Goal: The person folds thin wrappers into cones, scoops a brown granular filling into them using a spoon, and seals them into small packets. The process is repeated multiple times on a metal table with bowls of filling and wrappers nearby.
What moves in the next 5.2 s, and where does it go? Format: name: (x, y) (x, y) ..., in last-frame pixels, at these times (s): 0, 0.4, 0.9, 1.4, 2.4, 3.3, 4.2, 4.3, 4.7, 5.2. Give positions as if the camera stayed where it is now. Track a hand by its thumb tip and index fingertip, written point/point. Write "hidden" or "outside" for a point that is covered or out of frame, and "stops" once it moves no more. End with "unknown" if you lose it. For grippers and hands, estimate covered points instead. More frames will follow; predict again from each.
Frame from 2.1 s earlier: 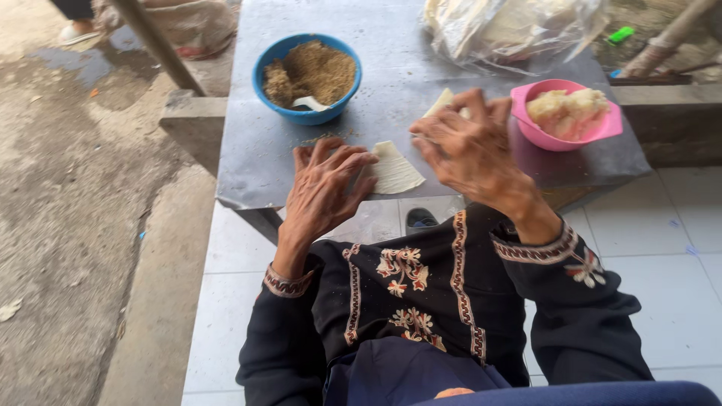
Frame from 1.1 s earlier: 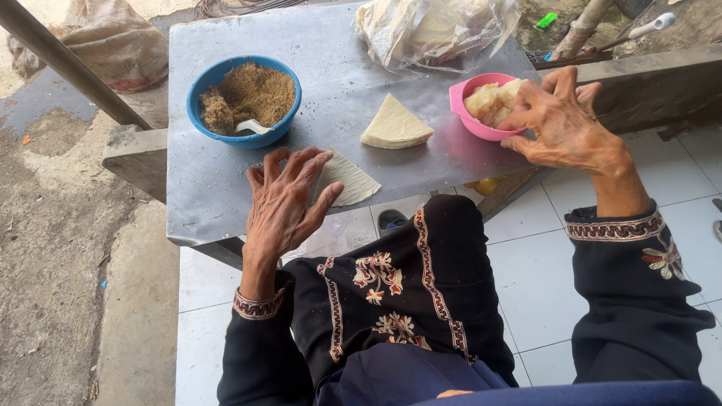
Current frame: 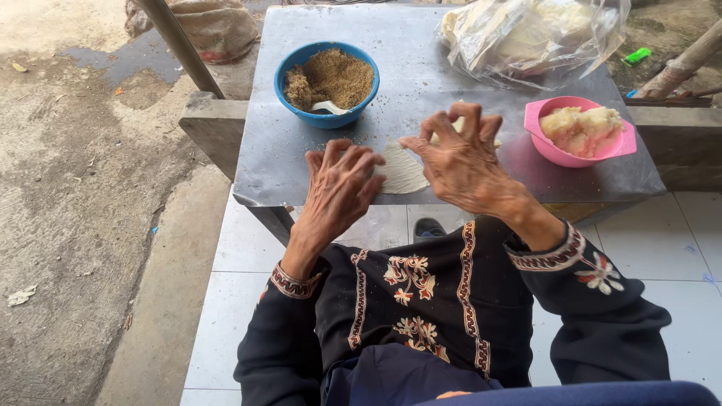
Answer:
white plastic spoon: (329, 107) (329, 107) (329, 107) (329, 107) (329, 107) (343, 101) (430, 158) (432, 159) (433, 163) (307, 82)
left hand: (381, 177)/(379, 160) (380, 186)/(376, 170) (383, 188)/(378, 171) (383, 188)/(377, 174) (383, 191)/(376, 176) (378, 207)/(369, 180) (378, 200)/(378, 188) (377, 199)/(377, 184) (378, 193)/(375, 181) (373, 187)/(379, 172)
right hand: (426, 161)/(402, 145) (413, 156)/(393, 139) (418, 163)/(388, 150) (426, 164)/(400, 145) (425, 169)/(397, 156) (356, 81)/(355, 85) (470, 143)/(462, 144) (470, 148)/(465, 146) (470, 167)/(465, 157) (328, 97)/(317, 78)

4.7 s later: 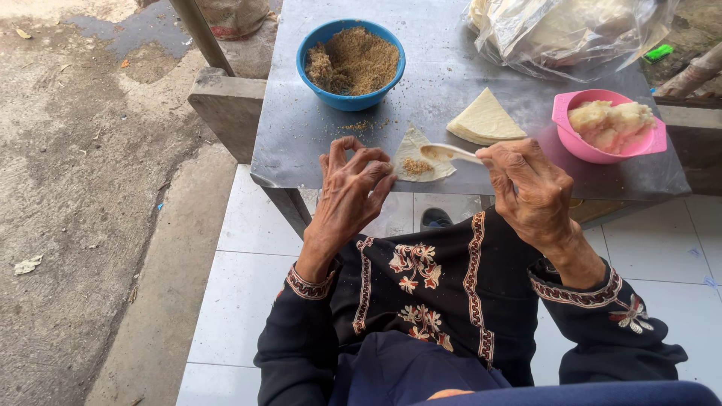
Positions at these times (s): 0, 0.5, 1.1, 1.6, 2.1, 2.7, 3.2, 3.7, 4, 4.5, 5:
white plastic spoon: (451, 153) (326, 63) (328, 89) stops
thin triangular wrapper: (421, 160) (419, 160) (418, 157) (421, 156) (418, 158) (415, 155) (412, 149) (409, 149) (411, 149) (412, 148) (411, 142)
left hand: (392, 182)/(390, 170) (388, 176)/(395, 161) (397, 173)/(395, 156) (403, 181)/(404, 162) (404, 179)/(405, 163) (404, 173)/(409, 159) (409, 169)/(404, 127) (406, 154)/(407, 122) (404, 155)/(404, 150) stops
right hand: (491, 158)/(487, 148) (348, 80)/(337, 59) (456, 174)/(459, 161) (445, 183)/(443, 159) (443, 175)/(433, 167) (423, 172)/(419, 155) (421, 161)/(417, 150) (418, 148)/(415, 140) (417, 151)/(415, 146) (416, 162)/(412, 148) (419, 149)/(416, 141)

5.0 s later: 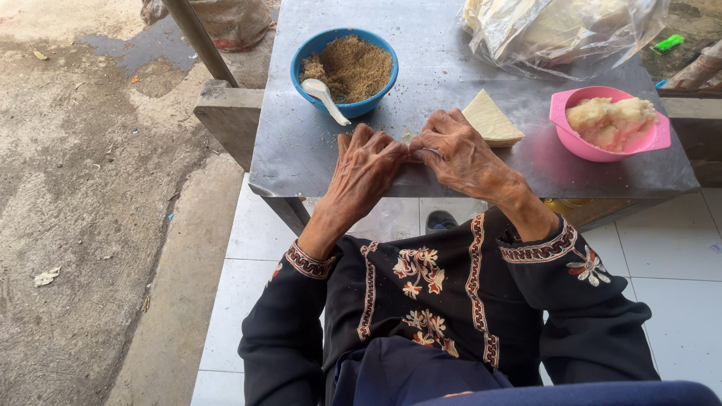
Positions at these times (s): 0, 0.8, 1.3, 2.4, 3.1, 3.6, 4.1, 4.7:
thin triangular wrapper: (408, 149) (406, 145) (409, 143) (406, 143) (401, 130) (400, 120) (387, 178) hidden
left hand: (402, 162)/(403, 154) (396, 163)/(405, 151) (401, 163)/(404, 148) (398, 158)/(402, 140) (370, 159)/(394, 120) (385, 150)/(398, 121) (352, 209)/(346, 194) (333, 243)/(312, 226)
right hand: (416, 155)/(413, 147) (421, 154)/(412, 148) (420, 156)/(413, 145) (422, 147)/(414, 140) (413, 154)/(410, 118) (408, 120)/(414, 115) (395, 179)/(396, 167) (349, 202)/(355, 197)

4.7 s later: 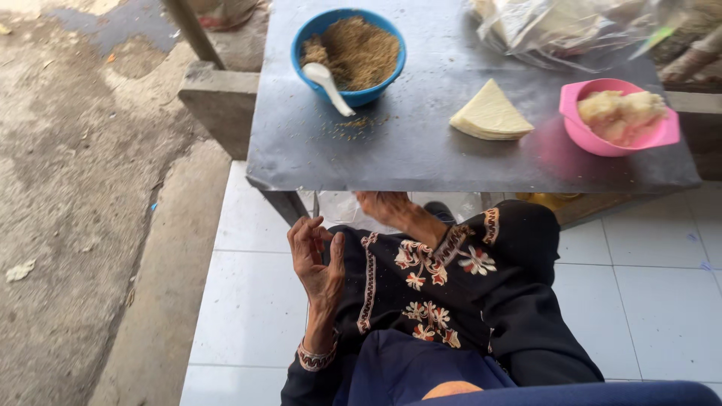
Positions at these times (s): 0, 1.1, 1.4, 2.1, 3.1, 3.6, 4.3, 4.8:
thin triangular wrapper: hidden (509, 94) (525, 84) (519, 90) (476, 111) (425, 177) (431, 157) (437, 153)
left hand: (341, 235)/(320, 218) (486, 124)/(487, 80) (517, 104)/(506, 47) (498, 82)/(495, 70) (409, 98)/(420, 66) (408, 172)/(407, 145) (408, 172)/(412, 147) (410, 167)/(419, 142)
right hand: (353, 191)/(359, 186) (533, 73)/(531, 77) (542, 63)/(533, 67) (525, 82)/(521, 77) (468, 56)/(470, 59) (448, 160)/(444, 144) (451, 133)/(451, 112) (616, 118)/(620, 104)

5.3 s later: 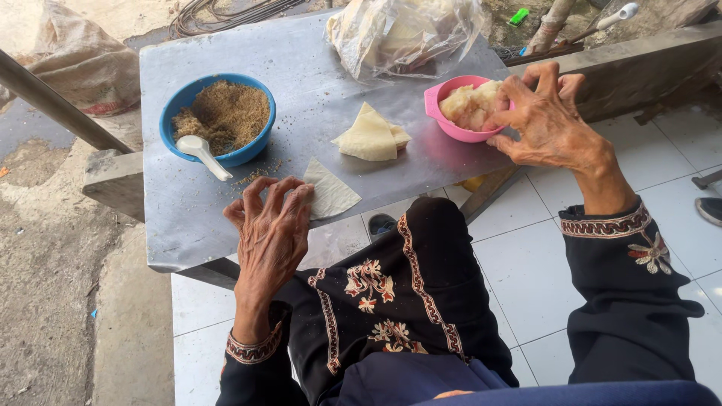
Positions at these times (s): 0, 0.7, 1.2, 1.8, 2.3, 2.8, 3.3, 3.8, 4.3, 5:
white plastic spoon: (203, 155) (203, 155) (203, 155) (203, 155) (203, 155) (203, 155) (203, 155) (220, 140) (258, 111) (347, 170)
thin triangular wrapper: (328, 191) (331, 191) (327, 194) (321, 195) (324, 195) (322, 199) (319, 198) (322, 204) (320, 201) (325, 199)
left hand: (310, 212)/(311, 189) (312, 212)/(312, 187) (314, 218)/(306, 184) (311, 233)/(302, 219) (314, 234)/(304, 222) (316, 235)/(304, 221) (313, 237)/(301, 221) (308, 243)/(292, 226) (311, 245)/(296, 220) (309, 235)/(297, 222)
right hand: (493, 150)/(494, 138) (497, 150)/(496, 133) (480, 160)/(483, 136) (343, 177)/(310, 168) (344, 179)/(323, 174) (351, 184)/(333, 190) (351, 199)/(333, 195) (233, 132)/(227, 128) (280, 70)/(284, 92) (370, 129)/(366, 141)

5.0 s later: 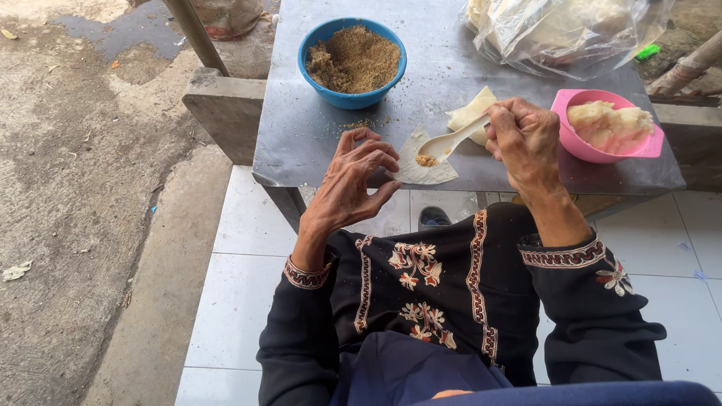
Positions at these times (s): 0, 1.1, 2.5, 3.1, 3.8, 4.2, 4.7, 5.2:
white plastic spoon: (451, 141) (430, 91) (327, 85) stops
left hand: (398, 190)/(392, 174) (389, 187)/(382, 169) (401, 174)/(403, 154) (409, 187)/(410, 169) (404, 186)/(403, 169) (408, 171)/(411, 154) (407, 167)/(410, 157) (405, 162)/(410, 151)
right hand: (493, 106)/(483, 117) (479, 90)/(469, 79) (445, 174)/(445, 163) (429, 181)/(422, 163) (416, 184)/(419, 167) (411, 192)/(416, 164) (422, 162)/(419, 158) (419, 159)/(421, 150)

